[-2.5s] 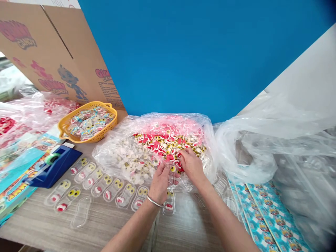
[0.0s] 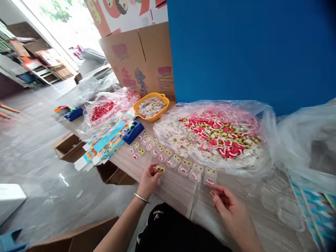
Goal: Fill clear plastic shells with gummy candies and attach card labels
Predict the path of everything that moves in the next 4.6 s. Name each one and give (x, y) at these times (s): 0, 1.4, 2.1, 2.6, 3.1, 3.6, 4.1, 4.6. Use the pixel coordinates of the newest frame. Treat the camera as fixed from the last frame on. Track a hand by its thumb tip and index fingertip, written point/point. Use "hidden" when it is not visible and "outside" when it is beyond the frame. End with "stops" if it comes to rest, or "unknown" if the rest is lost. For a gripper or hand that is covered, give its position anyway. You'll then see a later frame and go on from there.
clear plastic shell: (159, 172) (150, 169) (150, 169) (145, 159) (145, 156) stops
clear plastic shell: hidden hidden hidden hidden hidden (262, 195) (219, 156) (215, 151)
clear plastic lid: hidden (138, 162) (135, 153) (138, 151) stops
clear plastic lid: (159, 172) (150, 169) (150, 169) (145, 159) (145, 156) stops
left hand: (165, 171)/(161, 165) (144, 165)/(141, 159) (140, 156)/(136, 151) (148, 162)/(148, 158) unknown
right hand: (213, 193)/(210, 188) (200, 196)/(198, 193) (202, 196)/(199, 194) (207, 202)/(205, 197) (244, 205)/(239, 200) (263, 207)/(254, 202) (240, 145)/(233, 144) (229, 137)/(227, 137)

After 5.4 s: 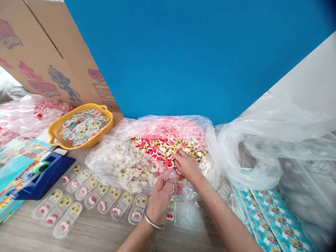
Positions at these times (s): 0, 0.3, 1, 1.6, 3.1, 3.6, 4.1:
clear plastic shell: (171, 182) (170, 180) (173, 184) (172, 182) (189, 197) (208, 209) outside
clear plastic lid: hidden hidden hidden hidden (242, 142) (261, 167) outside
yellow gummy eyes: (175, 155) (176, 170) (173, 176) (172, 173) (197, 191) (216, 203) hidden
red and white gummy teeth: hidden hidden hidden (181, 158) (197, 209) (217, 226) outside
left hand: (174, 178)/(174, 174) (166, 169)/(174, 168) (172, 175)/(175, 173) (170, 172)/(174, 171) (202, 193)/(194, 186) (223, 207)/(217, 199) (214, 222)/(234, 247)
right hand: (177, 160)/(174, 158) (179, 172)/(176, 174) (178, 177)/(174, 176) (181, 160)/(181, 161) (240, 143)/(238, 135) (257, 182)/(262, 169) outside

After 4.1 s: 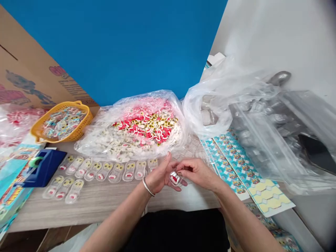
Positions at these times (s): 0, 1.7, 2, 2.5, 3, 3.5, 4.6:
clear plastic shell: (175, 178) hidden (86, 194) stops
clear plastic shell: hidden hidden hidden (174, 166) (164, 166) (147, 148) (149, 142)
clear plastic lid: (175, 176) hidden (86, 194) stops
red and white gummy teeth: (174, 180) hidden (83, 201) stops
yellow gummy eyes: hidden hidden hidden hidden hidden (158, 127) (152, 134)
left hand: (172, 153)/(188, 166) (121, 176)/(119, 170) (171, 172)/(171, 166) (171, 173)/(169, 165) (165, 161)/(168, 162) (147, 141)/(149, 141) (146, 133)/(152, 134)
right hand: (179, 171)/(177, 176) (198, 167)/(199, 163) (188, 165)/(188, 159) (177, 172)/(176, 173) (166, 166)/(165, 174) (157, 128)/(157, 128) (151, 135)/(151, 135)

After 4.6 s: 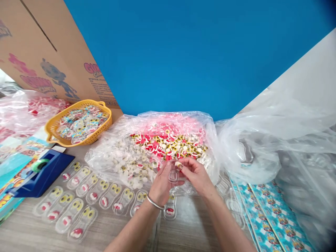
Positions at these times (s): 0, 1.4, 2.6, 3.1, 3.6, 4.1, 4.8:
clear plastic shell: (174, 174) (173, 172) (203, 191) (201, 188) (203, 192) (209, 197) (211, 203)
clear plastic lid: hidden hidden hidden (241, 147) (248, 155) (224, 206) (216, 207)
yellow gummy eyes: (179, 165) (174, 164) (203, 182) (202, 180) (203, 184) (209, 189) (211, 193)
red and white gummy teeth: hidden (186, 161) (204, 196) (201, 194) (203, 198) hidden hidden
left hand: (173, 162)/(177, 161) (172, 165)/(170, 162) (209, 191)/(203, 183) (204, 187)/(200, 181) (206, 191)/(202, 185) (215, 197)/(210, 189) (222, 205)/(213, 192)
right hand: (179, 166)/(177, 164) (188, 162)/(184, 159) (216, 197)/(212, 194) (240, 153)/(247, 150) (257, 157)/(253, 158) (225, 206)/(225, 206) (223, 212)/(220, 216)

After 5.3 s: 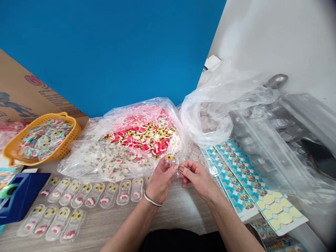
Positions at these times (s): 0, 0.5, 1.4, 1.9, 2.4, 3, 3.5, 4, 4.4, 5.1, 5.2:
clear plastic shell: (172, 166) (172, 165) (170, 175) (148, 196) (87, 236) (88, 225) stops
clear plastic shell: hidden hidden hidden hidden hidden hidden (191, 167) (154, 175) (144, 169) (146, 164) (146, 164)
clear plastic lid: (173, 166) (172, 165) (170, 175) (148, 196) (87, 236) (88, 225) stops
yellow gummy eyes: (171, 159) (171, 158) (170, 169) (149, 188) (88, 227) (90, 219) (92, 216) stops
left hand: (177, 165)/(174, 157) (177, 166)/(173, 156) (176, 177)/(173, 165) (153, 197)/(151, 186) (86, 237)/(84, 231) (86, 230)/(88, 223) (163, 193)/(163, 186) (155, 170)/(157, 166) (144, 163)/(146, 161) (146, 158)/(149, 156) (146, 157)/(149, 156)
right hand: (178, 167)/(181, 174) (186, 169)/(190, 175) (176, 171)/(175, 164) (152, 188)/(152, 179) (125, 229)/(123, 219) (139, 228)/(134, 221) (193, 174)/(191, 176) (165, 169)/(161, 170) (159, 150)/(156, 150) (157, 138)/(156, 138) (157, 139)/(156, 139)

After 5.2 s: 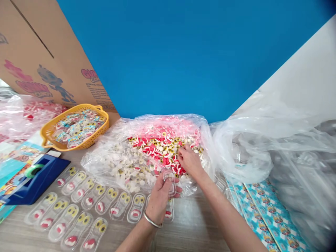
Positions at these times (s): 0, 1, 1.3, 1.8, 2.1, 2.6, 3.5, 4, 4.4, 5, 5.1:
clear plastic shell: (170, 183) (173, 180) (172, 179) (169, 179) (169, 178) (170, 177) (193, 192) (200, 193) (200, 191) (204, 222) (203, 226)
clear plastic lid: hidden hidden hidden hidden hidden hidden hidden (238, 150) (245, 160) (204, 219) (203, 222)
yellow gummy eyes: (180, 146) (173, 171) (172, 172) (169, 171) (169, 170) (169, 169) (196, 183) (200, 185) (201, 184) (205, 209) (204, 219)
red and white gummy teeth: hidden hidden hidden hidden hidden (178, 161) (192, 198) (198, 198) (198, 198) hidden hidden
right hand: (181, 155)/(179, 155) (179, 176)/(173, 173) (180, 178)/(176, 176) (181, 163)/(179, 165) (182, 164)/(183, 166) (181, 166)/(178, 167) (198, 199)/(195, 199) (242, 156)/(244, 153) (252, 162)/(246, 160) (202, 231)/(199, 213) (199, 244)/(195, 225)

